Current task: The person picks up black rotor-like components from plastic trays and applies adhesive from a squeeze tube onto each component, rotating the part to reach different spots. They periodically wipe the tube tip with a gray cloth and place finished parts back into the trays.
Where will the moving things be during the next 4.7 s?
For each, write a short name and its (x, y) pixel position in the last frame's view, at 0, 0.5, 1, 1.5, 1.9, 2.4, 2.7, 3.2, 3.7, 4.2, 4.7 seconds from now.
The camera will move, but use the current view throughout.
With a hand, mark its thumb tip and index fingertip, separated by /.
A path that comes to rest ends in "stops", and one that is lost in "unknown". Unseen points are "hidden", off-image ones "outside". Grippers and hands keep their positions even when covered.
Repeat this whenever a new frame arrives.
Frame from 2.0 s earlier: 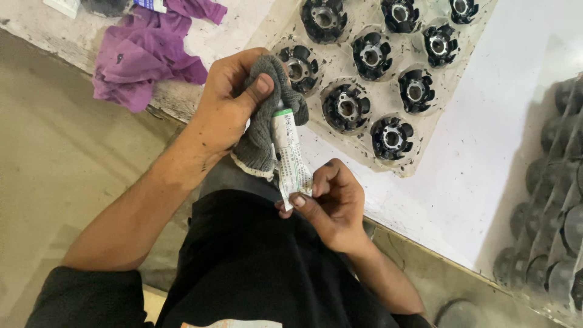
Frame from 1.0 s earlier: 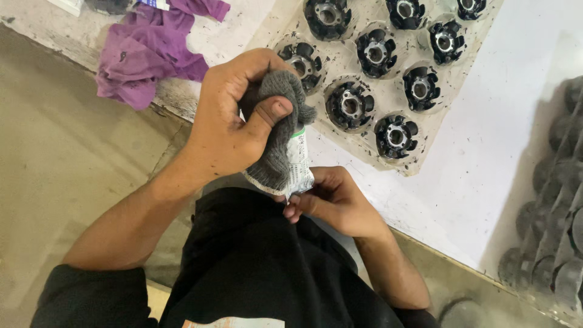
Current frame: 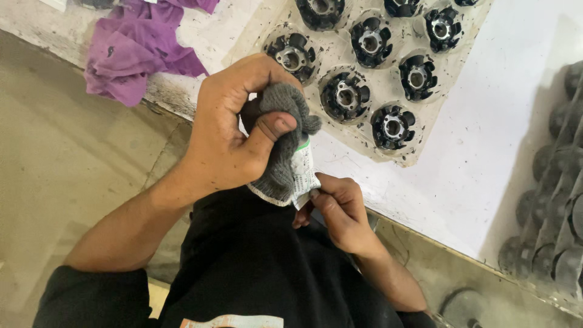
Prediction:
gray knit glove used as a cloth: (281, 143) (278, 129) (291, 137) (290, 138) (278, 139) (288, 138) (280, 143) (251, 103) outside outside outside
white and blue adhesive tube: (303, 173) (307, 169) (314, 170) (309, 175) (309, 172) (317, 152) (316, 148) (315, 144) (320, 134) (355, 138) (395, 150)
black rotor with metal hub: (291, 58) (291, 58) (291, 58) (291, 58) (291, 58) (291, 58) (291, 58) (291, 58) (291, 58) (291, 58) (302, 61)
left hand: (305, 117)/(293, 101) (295, 89)/(293, 92) (313, 108)/(306, 103) (308, 99)/(314, 100) (282, 104)/(286, 106) (294, 130)/(278, 115) (275, 126)/(274, 114) (247, 140)/(265, 128) outside (255, 64)/(260, 38) (316, 83)/(295, 61)
right hand: (316, 194)/(295, 197) (317, 207)/(311, 210) (307, 201)/(320, 208) (312, 216)/(302, 216) (305, 218)/(317, 199) (316, 166)/(325, 142) (327, 161)/(343, 143) (325, 156)/(330, 137) (340, 140)/(327, 127) (369, 154)/(368, 137) (405, 167)/(408, 151)

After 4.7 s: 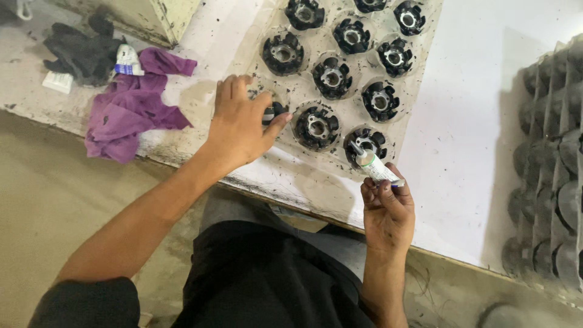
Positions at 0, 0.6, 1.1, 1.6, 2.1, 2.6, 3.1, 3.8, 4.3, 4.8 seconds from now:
white and blue adhesive tube: (376, 168) (386, 205) (370, 224) (358, 225) (359, 224) (365, 217) (360, 215) (385, 181) (383, 174) (382, 201)
black rotor with metal hub: (266, 105) (284, 125) (294, 147) (295, 146) (293, 141) (292, 148) (295, 152) (265, 107) stops
black rotor with metal hub: (282, 54) (282, 54) (282, 54) (282, 54) (282, 54) (282, 54) (282, 54) (282, 54) (293, 58) (305, 117)
left hand: (290, 119)/(269, 103) (259, 121)/(282, 90) (294, 157)/(314, 138) (302, 155)/(318, 137) (288, 143)/(309, 131) (263, 138)/(295, 124) (265, 136)/(299, 129) (261, 84)/(263, 81) (308, 72)/(286, 56) (277, 130)/(304, 86)
right hand: (388, 183)/(389, 167) (405, 226)/(417, 215) (389, 237)/(398, 238) (370, 238)/(385, 246) (373, 238)/(386, 248) (375, 228)/(393, 239) (369, 226)/(384, 237) (403, 195)/(408, 184) (391, 191)/(405, 185) (391, 219)/(414, 232)

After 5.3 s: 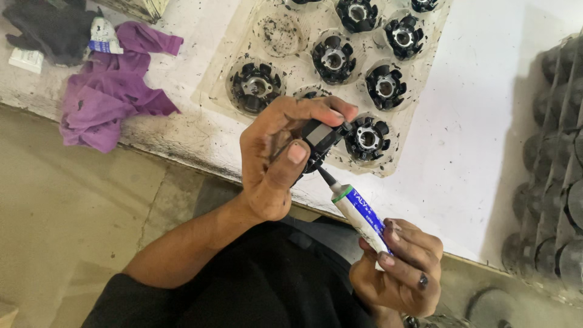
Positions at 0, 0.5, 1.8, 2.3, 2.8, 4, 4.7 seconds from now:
white and blue adhesive tube: (362, 217) (361, 215) (366, 204) (412, 184) (396, 180) (375, 207) (363, 233)
black rotor with metal hub: (314, 144) (316, 142) (304, 144) hidden hidden (282, 34) (282, 34)
black rotor with metal hub: (333, 59) (333, 59) (333, 59) (333, 59) (333, 59) (329, 132) (329, 163)
left hand: (302, 147)/(327, 127) (304, 131)/(329, 121) (272, 118)/(308, 115) unknown
right hand: (364, 235)/(390, 255) (369, 228)/(385, 254) (370, 217)/(396, 242) (431, 205)/(440, 200) (410, 198)/(419, 188) (384, 222)/(407, 242) (366, 250)/(390, 276)

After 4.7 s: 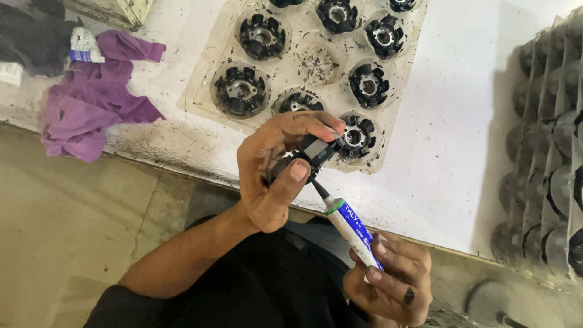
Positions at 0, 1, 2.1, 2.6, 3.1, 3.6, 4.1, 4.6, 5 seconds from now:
white and blue adhesive tube: (353, 230) (358, 220) (398, 204) (393, 197) (391, 208) (360, 231) (353, 232) (354, 228) (384, 213)
black rotor with metal hub: (308, 159) (296, 154) (321, 66) (318, 59) stops
black rotor with metal hub: (301, 105) (301, 105) (301, 105) (307, 116) (307, 144) (307, 162) (311, 163) (300, 156) (296, 156)
left hand: (303, 162)/(322, 137) (259, 130)/(303, 123) (329, 36)/(330, 35) (317, 141)/(290, 121) (282, 165)/(289, 114) (287, 153)/(319, 138) (295, 154)/(323, 143) (267, 134)/(304, 125) (266, 136)/(298, 129)
right hand: (356, 246)/(381, 271) (363, 232)/(393, 261) (414, 220)/(428, 220) (402, 210)/(422, 210) (402, 226)/(422, 226) (367, 246)/(391, 260) (362, 251)/(376, 261) (365, 245)/(381, 257) (394, 235)/(419, 237)

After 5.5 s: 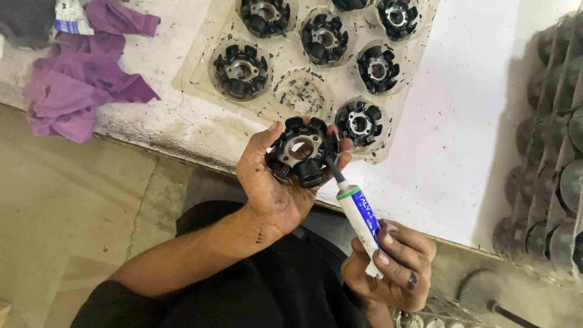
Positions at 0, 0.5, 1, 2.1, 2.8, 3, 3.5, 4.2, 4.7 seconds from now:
white and blue adhesive tube: (360, 220) (353, 218) (355, 207) (440, 208) (379, 225) (376, 235) (370, 231) (386, 223) (373, 221)
black rotor with metal hub: (302, 150) (300, 151) (297, 145) (308, 96) stops
black rotor with metal hub: (359, 123) (359, 123) (359, 123) (366, 141) (342, 150) (343, 156) (342, 153) (324, 146) (321, 149)
left hand: (274, 124)/(309, 124) (273, 125)/(306, 125) (268, 115)/(302, 118) (377, 169)/(360, 141) (319, 137)/(351, 119) (324, 149)/(353, 132) (327, 142)/(353, 133) (292, 120)/(329, 111) (293, 120)/(329, 121)
right hand: (357, 235)/(385, 255) (354, 232)/(370, 251) (365, 222)/(386, 235) (452, 226)/(468, 230) (385, 239)/(421, 259) (380, 250)/(416, 273) (374, 242)/(401, 269) (387, 236)/(421, 265) (373, 230)/(401, 259)

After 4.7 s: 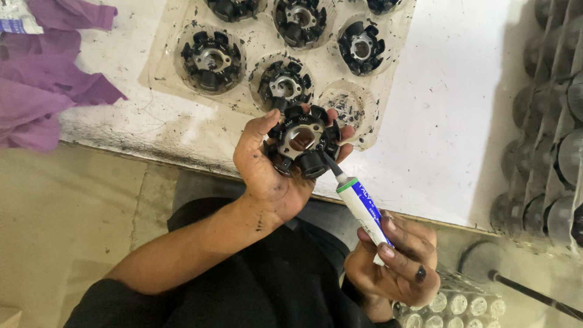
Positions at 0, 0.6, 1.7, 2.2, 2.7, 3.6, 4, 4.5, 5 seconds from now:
white and blue adhesive tube: (363, 210) (403, 210) (416, 192) (376, 215) (365, 222) (367, 224) (379, 211) (373, 211) (373, 206)
black rotor with metal hub: (302, 140) (342, 93) (355, 108) stops
black rotor with metal hub: (361, 48) (361, 48) (376, 177) (325, 143) (340, 157) (330, 148) (315, 143) stops
left hand: (269, 112)/(309, 110) (347, 67)/(353, 66) (377, 201)/(350, 168) (299, 129)/(332, 99) (323, 144)/(344, 129) (303, 126)/(331, 116) (275, 114)/(311, 100) (282, 113)/(314, 109) (279, 109)/(314, 109)
right hand: (364, 220)/(393, 249) (417, 223)/(452, 252) (429, 208)/(441, 205) (383, 229)/(424, 245) (370, 234)/(404, 261) (372, 235)/(410, 255) (386, 224)/(436, 253) (378, 218)/(408, 249) (380, 213)/(420, 239)

